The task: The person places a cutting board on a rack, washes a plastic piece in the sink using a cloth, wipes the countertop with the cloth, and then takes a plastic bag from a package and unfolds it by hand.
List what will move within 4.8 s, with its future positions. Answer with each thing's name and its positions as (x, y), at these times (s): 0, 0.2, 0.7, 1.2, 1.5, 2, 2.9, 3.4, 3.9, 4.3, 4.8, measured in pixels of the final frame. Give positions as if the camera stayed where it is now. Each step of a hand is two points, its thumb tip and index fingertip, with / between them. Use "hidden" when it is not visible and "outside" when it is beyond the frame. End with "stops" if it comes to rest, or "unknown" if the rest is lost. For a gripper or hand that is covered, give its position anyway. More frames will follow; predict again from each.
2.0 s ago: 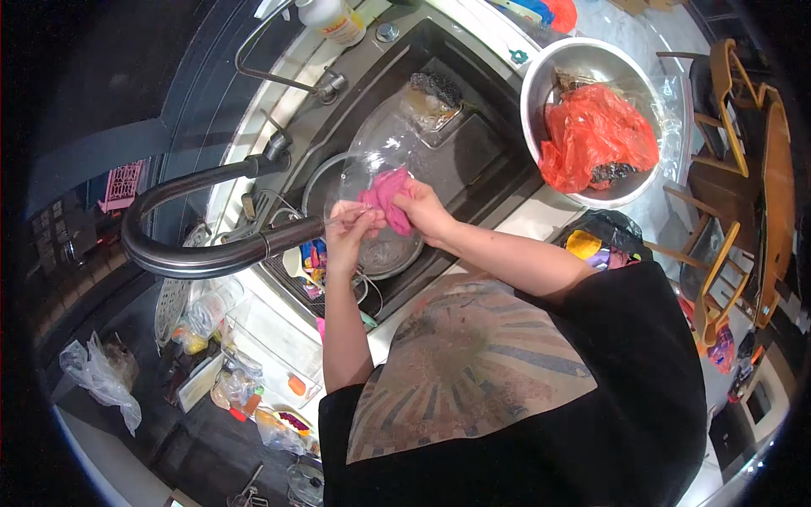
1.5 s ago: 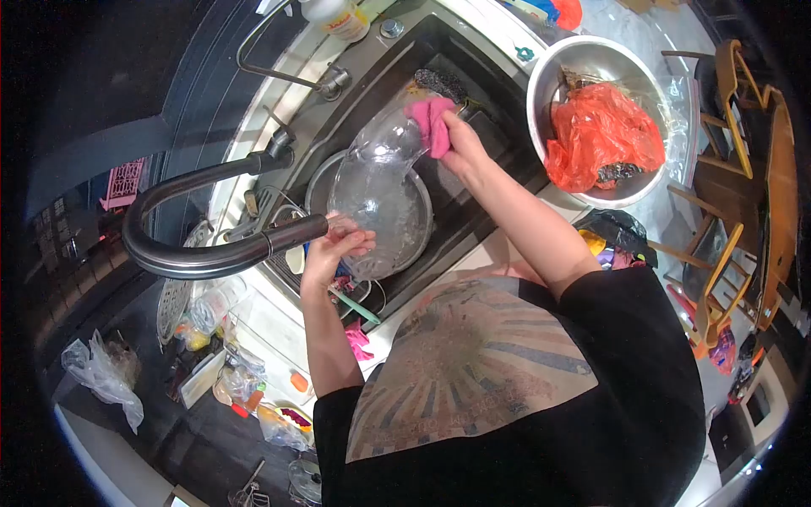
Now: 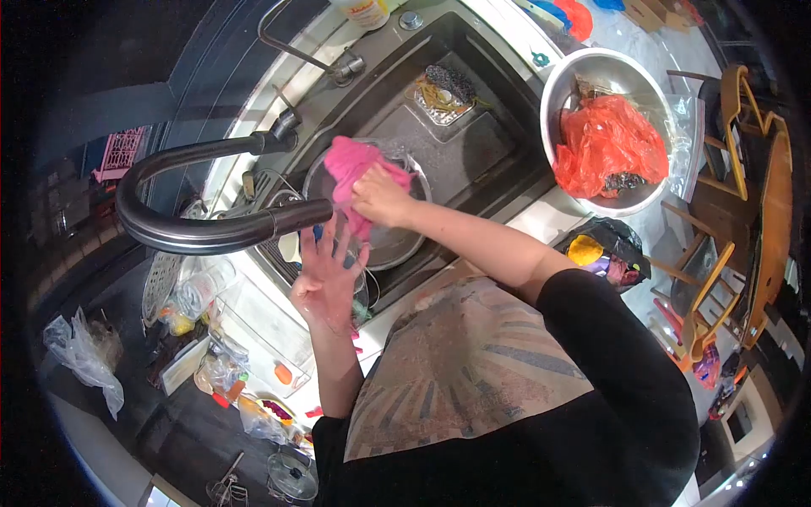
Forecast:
clear curved plastic piece: (348, 215) (349, 218) (354, 210) (363, 175) (368, 168) (361, 206) (351, 218) (386, 148) (402, 140) (418, 130) (417, 150)
pink cleaning cloth: (355, 175) (358, 167) (407, 180) (437, 124) (455, 92) (416, 130) (398, 170) (474, 119) (487, 126) (508, 119) (477, 132)
left hand: (316, 281)/(314, 217) (312, 294)/(305, 224) (306, 292)/(319, 231) (310, 272)/(326, 202) (327, 269)/(339, 194) (302, 307)/(310, 235) (294, 344)/(282, 282) (327, 186)/(320, 165) (348, 164)/(346, 153) (356, 162)/(352, 146) (424, 127)/(424, 114)
right hand: (353, 205)/(357, 198) (366, 202)/(361, 186) (407, 206)/(394, 191) (416, 147)/(433, 114) (419, 112)/(445, 79) (419, 120)/(406, 109) (401, 146)/(380, 148) (476, 104)/(460, 99) (495, 107)/(479, 103) (515, 98)/(500, 93) (484, 114)/(470, 111)

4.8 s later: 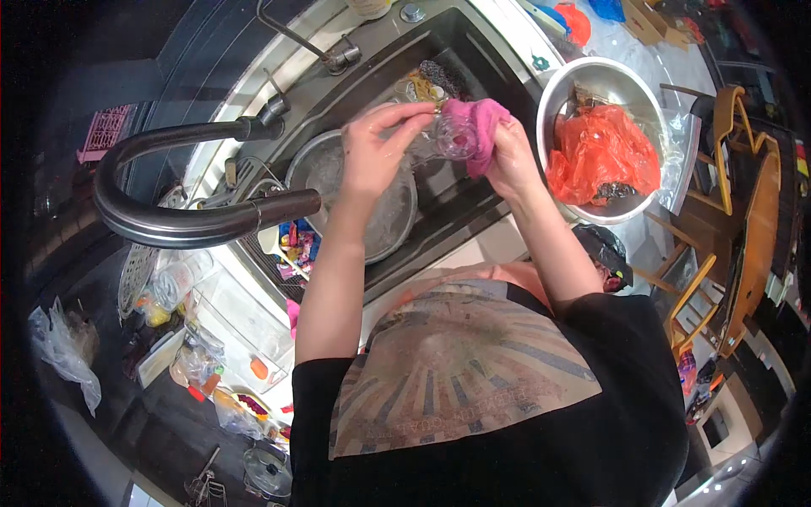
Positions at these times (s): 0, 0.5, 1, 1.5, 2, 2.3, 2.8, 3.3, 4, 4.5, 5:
clear curved plastic piece: (412, 146) (402, 118) (402, 112) (424, 114) (443, 120) (427, 130) (376, 166) (361, 181) (344, 214) (344, 216) (313, 217)
pink cleaning cloth: (475, 132) (506, 114) (520, 110) (547, 107) (546, 130) (530, 129) (422, 169) (433, 145) (346, 187) (422, 172) (368, 138)
left hand: (421, 122)/(423, 109) (333, 153)/(330, 141) (316, 188)/(312, 176) (361, 181)/(356, 184) (380, 159)/(382, 158) (353, 187)/(351, 174) (425, 200)/(378, 126) (364, 214)/(354, 152) (344, 233)/(343, 186) (311, 281)/(305, 216) (289, 257)/(279, 224)
right hand: (484, 114)/(470, 110) (525, 99)/(502, 86) (543, 90)/(524, 74) (567, 83)/(546, 70) (566, 94)/(546, 84) (542, 98)/(523, 90) (433, 169)/(418, 148) (426, 155)/(417, 139) (343, 197)/(340, 179) (389, 143)/(389, 152) (352, 154)/(352, 154)

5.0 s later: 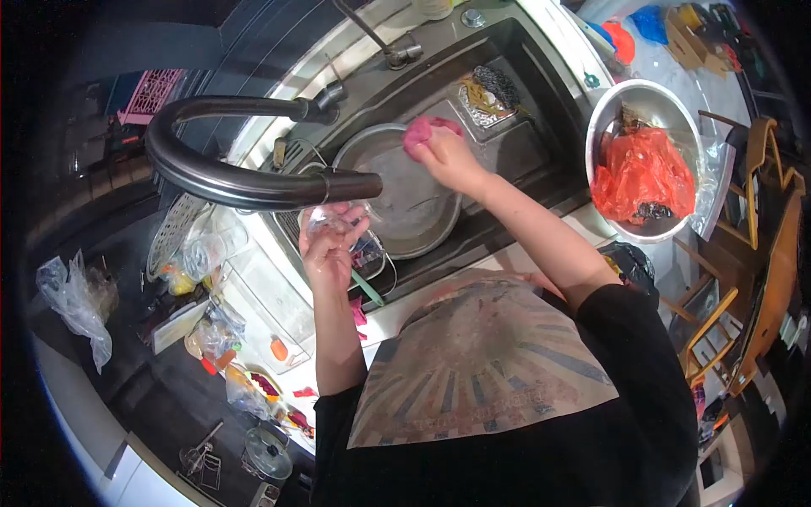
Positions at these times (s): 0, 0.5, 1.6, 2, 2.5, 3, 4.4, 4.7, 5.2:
clear curved plastic piece: (367, 203) (354, 220) (303, 286) (330, 251) (326, 245) (322, 229) (328, 242) stops
pink cleaning cloth: (428, 133) (384, 193) (425, 184) (400, 192) (402, 200) (380, 192) (391, 184) (376, 177) (397, 224)
left hand: (339, 238)/(332, 205) (340, 254)/(329, 227) (293, 337)/(276, 332) (329, 309)/(324, 304) (323, 305)/(318, 295) (325, 289)/(331, 271) (399, 193)/(409, 172) (373, 179)/(392, 167) (422, 229)/(405, 229)
right hand: (412, 146)/(411, 146) (381, 216)/(379, 191) (420, 190)/(415, 182) (406, 186)/(397, 175) (418, 169)/(400, 179) (387, 196)/(376, 181) (397, 182)/(384, 158) (427, 219)/(389, 193) (399, 204)/(380, 181)

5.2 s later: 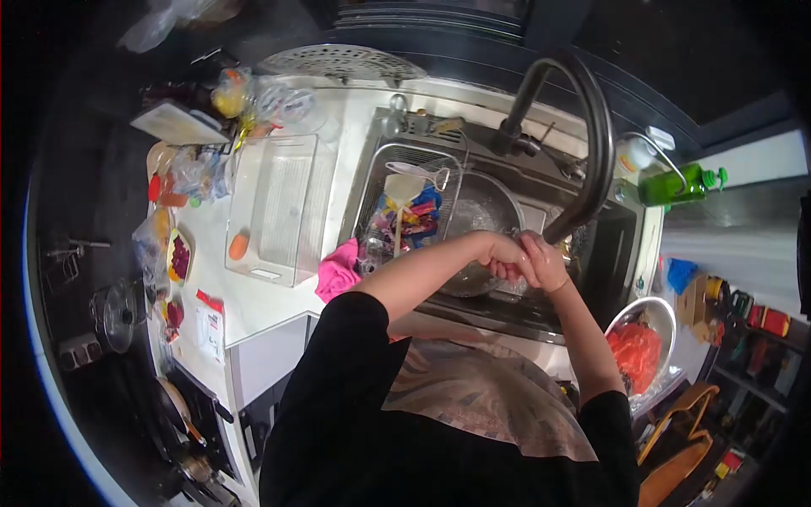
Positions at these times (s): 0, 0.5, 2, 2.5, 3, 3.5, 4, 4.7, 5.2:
pink cleaning cloth: (509, 266) hidden (455, 334) (359, 377) (260, 393) (248, 361) (220, 320) (207, 318) (209, 312)
left hand: (533, 286)/(518, 275) (496, 270)/(492, 267) (442, 346)/(426, 323) (362, 403)/(340, 382) (268, 439)/(255, 423) (235, 394)/(227, 377) (210, 353)/(205, 358) (167, 342)/(167, 347) (156, 327)/(160, 329)
right hand: (519, 255)/(521, 230) (491, 278)/(494, 278) (473, 332)/(468, 313) (379, 386)/(374, 371) (280, 367)/(279, 355) (233, 343)/(231, 341) (223, 331)/(210, 312) (206, 316)/(196, 294) (208, 308)/(199, 289)

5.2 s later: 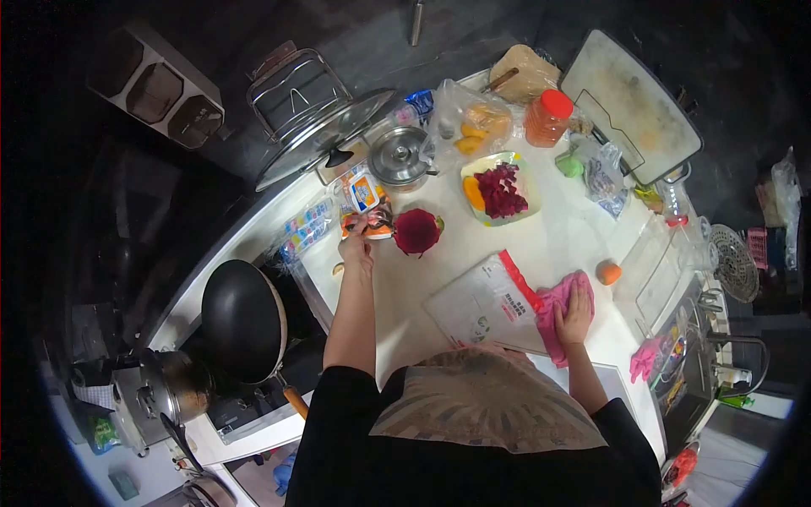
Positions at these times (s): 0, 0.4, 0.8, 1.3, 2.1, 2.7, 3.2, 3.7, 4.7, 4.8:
pink cleaning cloth: (564, 312) (570, 313) (578, 310) (588, 301) (513, 272) (422, 272) (361, 191) (323, 204) (337, 249) (328, 248)
orange and white wipes pack: (364, 203) (365, 255) (421, 244) (507, 56) (518, 78) stops
dragon fruit half: (416, 231) (416, 231) (416, 231) (416, 231) (415, 230) (447, 206) stops
clear plastic packet with blue print: (307, 228) (307, 228) (307, 228) (307, 228) (307, 228) (307, 228) (305, 230) (296, 254) (307, 226) (300, 224)
left hand: (364, 218)/(359, 224) (368, 289)/(354, 275) (411, 285)/(401, 259) (483, 45)/(478, 61) (395, 251)/(388, 243) (421, 202)/(422, 198) (315, 255)/(290, 229) (276, 241)/(271, 245) (316, 258)/(314, 249) (311, 268)/(308, 255)
right hand: (559, 304)/(577, 282) (563, 303)/(583, 283) (568, 305)/(594, 283) (575, 303)/(596, 283) (522, 256)/(506, 250) (432, 277)/(426, 274) (357, 222)/(351, 204) (323, 232)/(314, 225) (340, 284)/(330, 277) (330, 283)/(321, 276)

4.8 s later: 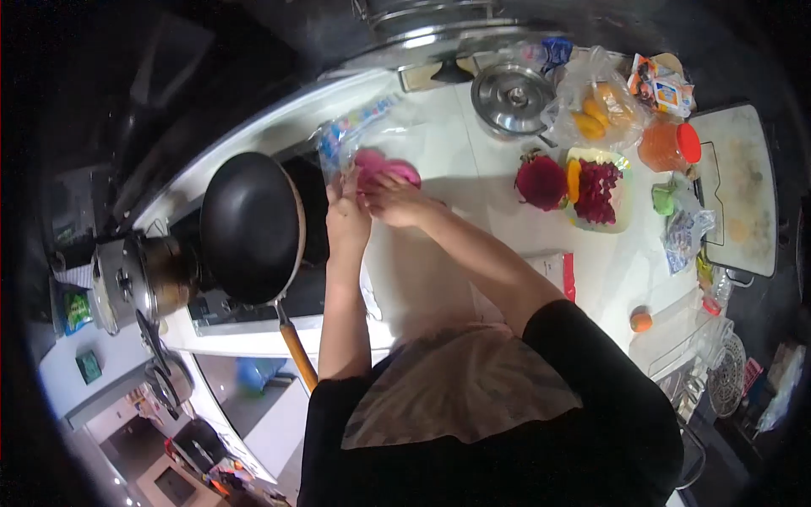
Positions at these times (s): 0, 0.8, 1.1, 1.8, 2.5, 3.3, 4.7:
pink cleaning cloth: (385, 175) (406, 285) (444, 259) (439, 253) (563, 324) (634, 413) (634, 413)
white package of plastic bags with red strip: (542, 279) (542, 279) (542, 279) (492, 344) (473, 341) (589, 321) (653, 307)
left hand: (358, 197)/(359, 179) (363, 347)/(335, 332) (456, 339)/(444, 314) (468, 345)/(470, 332) (413, 361)/(422, 340) (517, 332)/(547, 301) (636, 365)/(654, 332)
right hand: (372, 213)/(362, 199) (426, 304)/(401, 309) (442, 281)/(421, 272) (435, 283)/(420, 262) (559, 344)/(569, 325) (636, 389)/(640, 366) (687, 407)/(702, 387)

